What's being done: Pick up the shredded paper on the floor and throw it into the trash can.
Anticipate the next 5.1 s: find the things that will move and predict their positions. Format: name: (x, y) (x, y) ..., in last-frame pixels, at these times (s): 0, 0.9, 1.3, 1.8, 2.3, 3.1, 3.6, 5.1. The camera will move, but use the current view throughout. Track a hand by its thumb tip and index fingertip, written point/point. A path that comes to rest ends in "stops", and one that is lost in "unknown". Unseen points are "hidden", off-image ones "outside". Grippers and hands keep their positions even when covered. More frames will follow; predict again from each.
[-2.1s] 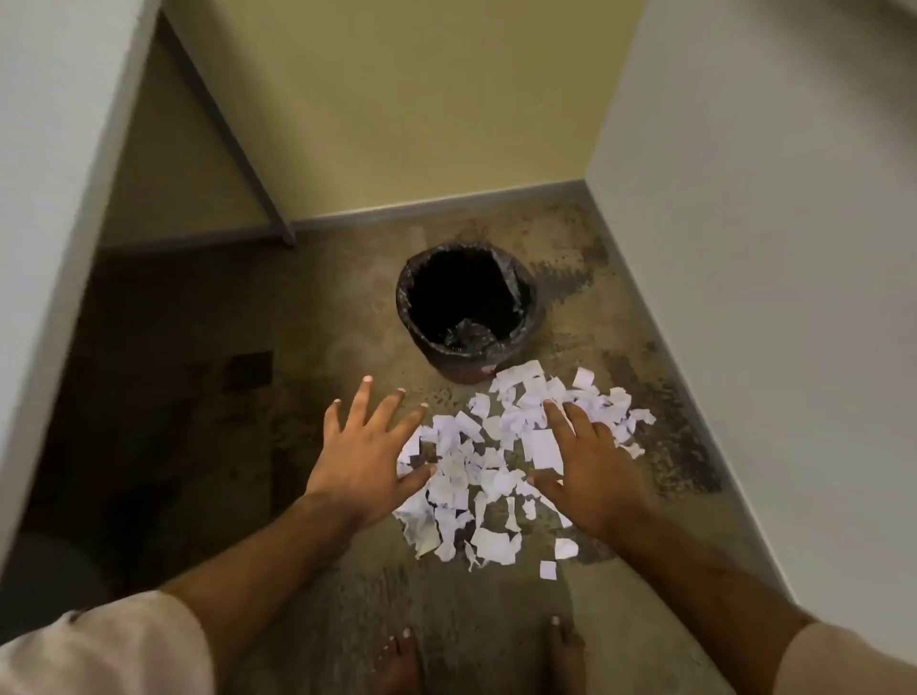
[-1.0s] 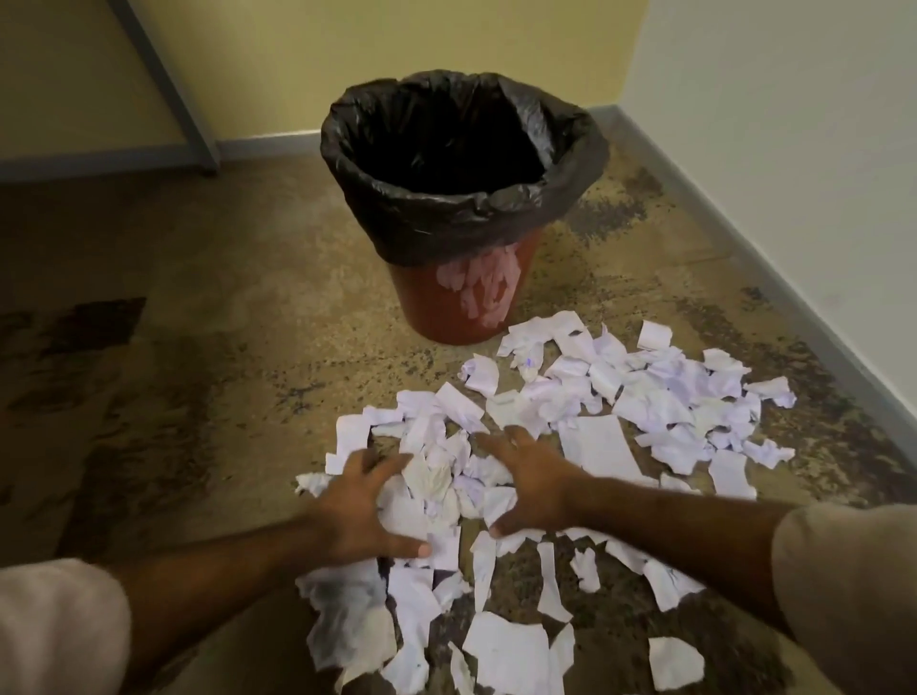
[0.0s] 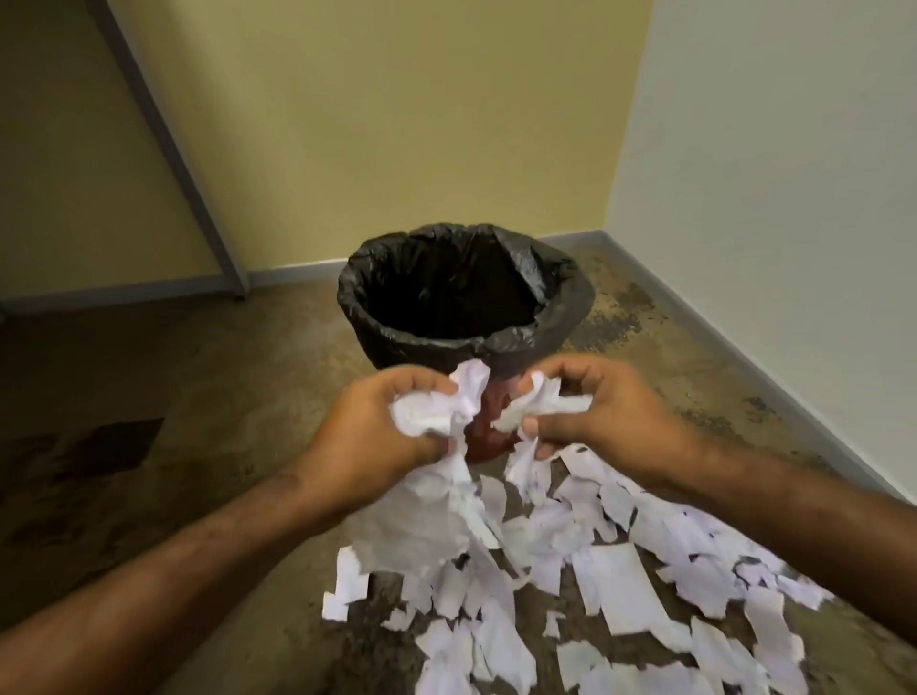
handful of white paper scraps: (451, 430) (455, 298) hidden hidden hidden hidden hidden hidden
handful of white paper scraps: hidden hidden (524, 546) (517, 562) (503, 568) (469, 258) (447, 306) hidden
left hand: (454, 441)/(458, 389) (496, 266)/(407, 238) (505, 397)/(489, 384) (470, 654)/(468, 555) (454, 601)/(461, 570) (469, 265)/(441, 243) (448, 231)/(467, 239) outside/(490, 678)
right hand: (525, 428)/(521, 398) (487, 281)/(514, 234) (554, 382)/(552, 375) (572, 595)/(553, 497) (542, 573)/(534, 554) (498, 267)/(498, 253) (501, 265)/(500, 249) (583, 681)/(547, 655)

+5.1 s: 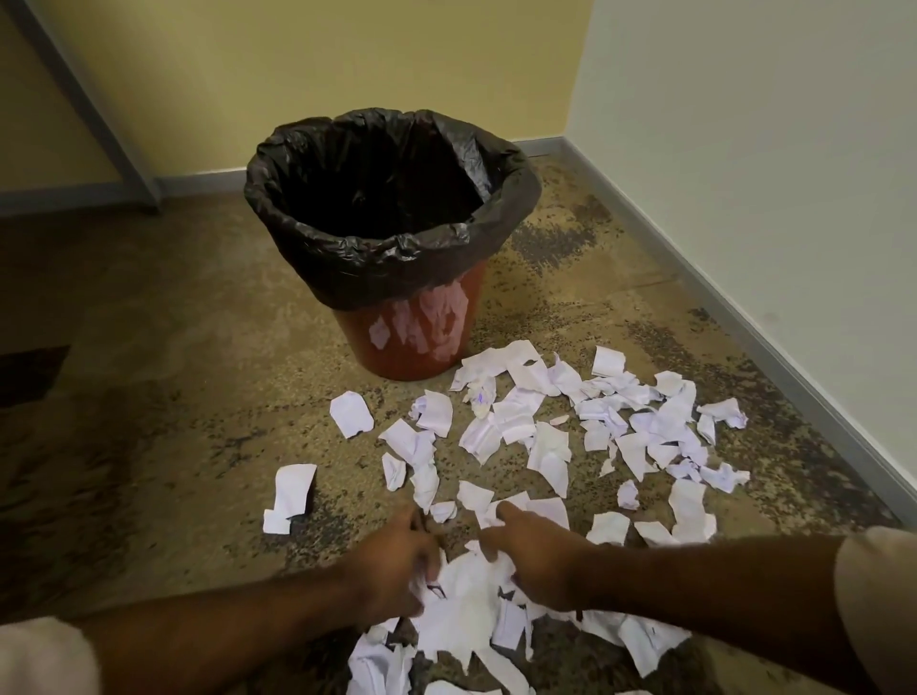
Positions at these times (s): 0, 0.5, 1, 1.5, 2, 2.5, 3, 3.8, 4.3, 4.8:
handful of white paper scraps: (466, 573) (450, 466) (387, 207) (389, 212) hidden hidden hidden hidden hidden hidden
handful of white paper scraps: hidden hidden hidden hidden (447, 484) (447, 484) (497, 597) (457, 431) (373, 145) (425, 213)
left hand: (418, 605)/(432, 574) (425, 490)/(419, 472) (388, 200)/(370, 189) (291, 89)/(330, 88) (393, 228)/(389, 224) (415, 523)/(430, 441) (455, 664)/(492, 568) (433, 451)/(449, 405) (373, 139)/(356, 96) (375, 147)/(373, 102)
right hand: (519, 569)/(487, 549) (483, 470)/(483, 451) (414, 189)/(423, 159) (413, 131)/(436, 120) (462, 164)/(452, 142) (547, 435)/(543, 388) (548, 659)/(492, 546) (482, 456)/(482, 433) (422, 176)/(432, 168) (434, 180)/(421, 119)

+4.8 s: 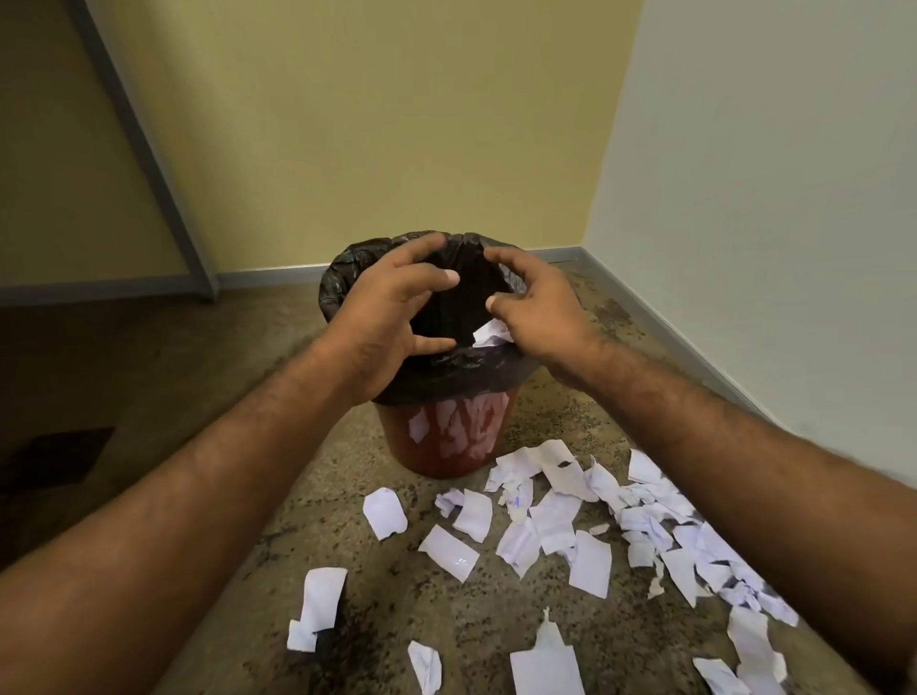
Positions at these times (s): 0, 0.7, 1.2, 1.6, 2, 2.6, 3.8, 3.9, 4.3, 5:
handful of white paper scraps: (530, 530) (530, 530) (508, 533) (491, 565) (532, 569) (604, 543) (495, 311) hidden hidden hidden
left hand: (456, 281)/(450, 241) (414, 529)/(382, 462) (473, 585)/(457, 492) (471, 588)/(472, 555) (452, 579)/(450, 543) (526, 685)/(534, 613) (423, 264)/(416, 246) (422, 269)/(426, 247) (448, 467)/(444, 448) outside
right hand: (494, 301)/(484, 251) (585, 388)/(581, 387) (521, 554)/(516, 461) (500, 581)/(484, 543) (523, 582)/(510, 567) (570, 551)/(567, 526) (495, 261)/(500, 253) (501, 269)/(508, 254) (572, 409)/(566, 408) outside

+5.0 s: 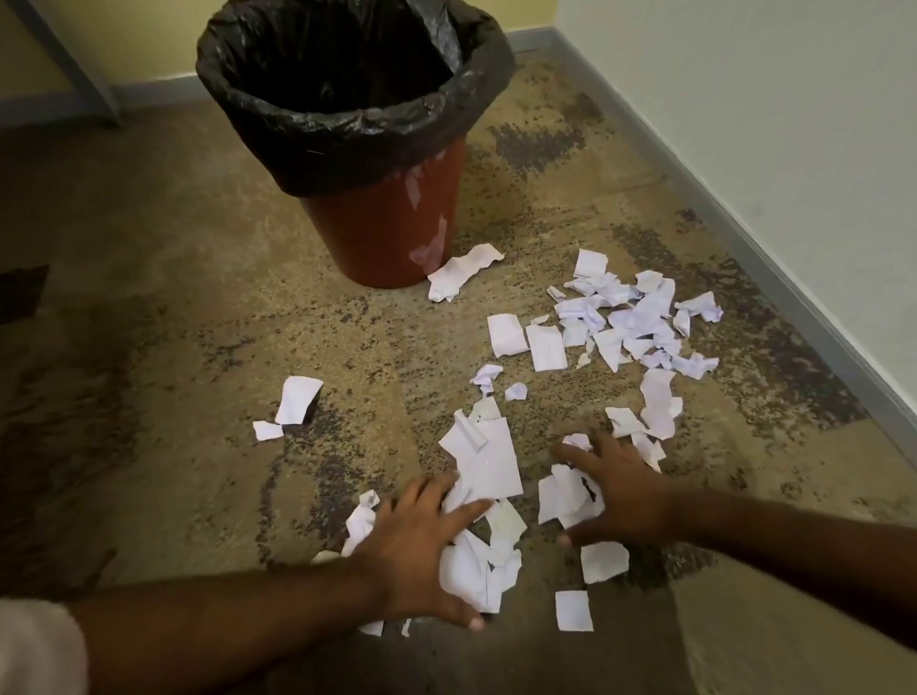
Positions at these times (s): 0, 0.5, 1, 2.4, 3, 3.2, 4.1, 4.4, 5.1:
handful of white paper scraps: (504, 516) (490, 505) (464, 474) (338, 112) hidden hidden hidden hidden hidden
small bunch of white paper scraps: (295, 403) (295, 403) (295, 403) (295, 403) (295, 403) (295, 403) (305, 406) (283, 395) (353, 428)
handful of white paper scraps: hidden hidden hidden hidden (359, 536) (359, 536) (394, 548) (439, 470) (489, 522)
cream and white paper scraps: hidden hidden hidden hidden (298, 574) (298, 574) (371, 584) (437, 468) (461, 587)
left hand: (484, 623)/(491, 492) (462, 535)/(459, 513) (453, 479)/(455, 466) outside (367, 221)/(357, 210) (330, 421)/(327, 351) (296, 423)/(319, 408) (274, 420)/(291, 398) (340, 429)/(355, 430)
right hand: (557, 541)/(550, 442) (532, 504)/(525, 446) (471, 493)/(467, 439) (339, 2)/outside (439, 276)/(424, 275) (450, 377)/(423, 360) (437, 590)/(388, 588) (462, 484)/(437, 479) (505, 527)/(468, 522)

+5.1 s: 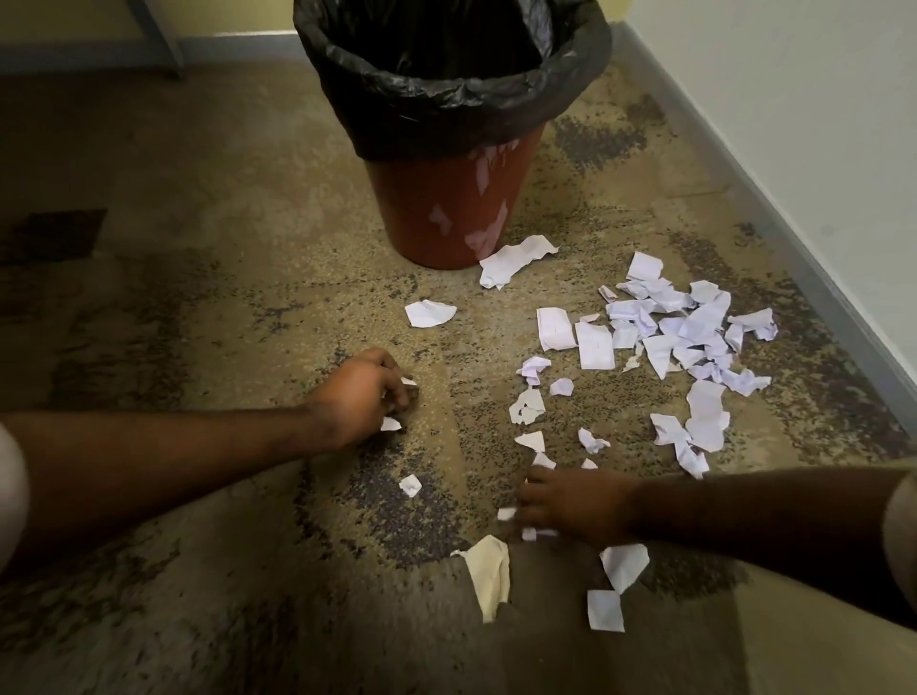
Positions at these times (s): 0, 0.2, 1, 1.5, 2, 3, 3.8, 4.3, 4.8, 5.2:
small bunch of white paper scraps: (396, 404) (400, 385) outside hidden hidden hidden hidden hidden hidden hidden
handful of white paper scraps: (527, 513) (530, 446) outside outside hidden hidden hidden hidden hidden hidden
cream and white paper scraps: (487, 575) (487, 575) (487, 575) (487, 575) (487, 575) (487, 575) (487, 575) (494, 556) (441, 289) (403, 5)
handful of white paper scraps: (514, 259) (514, 259) (514, 259) (514, 259) (514, 259) (504, 300) (545, 453) (566, 455) (535, 301) outside
left hand: (386, 403)/(401, 405) (392, 381)/(405, 380) outside (419, 11)/outside (462, 149)/(466, 127) (423, 489)/(455, 408) (474, 571)/(506, 465) (494, 551)/(510, 532) (442, 311)/(453, 286) (431, 35)/outside
right hand: (542, 520)/(503, 511) (526, 438)/(518, 441) outside outside outside (496, 353)/(484, 312) (560, 489)/(511, 463) (578, 465)/(563, 462) (532, 303)/(526, 291) outside

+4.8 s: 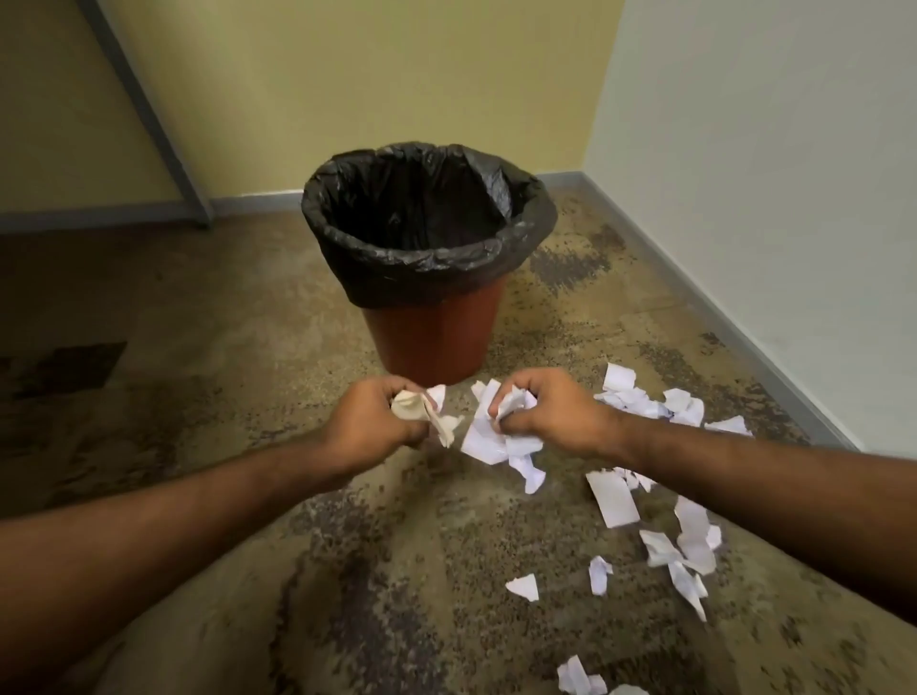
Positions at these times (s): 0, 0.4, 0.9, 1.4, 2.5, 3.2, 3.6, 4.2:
cream and white paper scraps: (424, 410) (383, 202) hidden hidden hidden hidden hidden hidden
handful of white paper scraps: (504, 427) (481, 197) (464, 201) hidden hidden hidden hidden hidden
handful of white paper scraps: (662, 413) (662, 413) (662, 413) (662, 413) (610, 427) (644, 442) (669, 444) (621, 487)
left hand: (421, 436)/(431, 413) (402, 228)/(393, 200) (409, 185)/(377, 164) (447, 240)/(445, 235) (552, 591)/(552, 531) (553, 462)/(570, 434) (615, 453)/(608, 402) (560, 480)/(570, 476)
right hand: (504, 427)/(497, 416) (473, 189)/(479, 180) (427, 193)/(469, 140) (488, 184)/(491, 168) (597, 465)/(591, 442) (633, 450)/(618, 434) (666, 448)/(655, 444) (640, 518)/(622, 481)

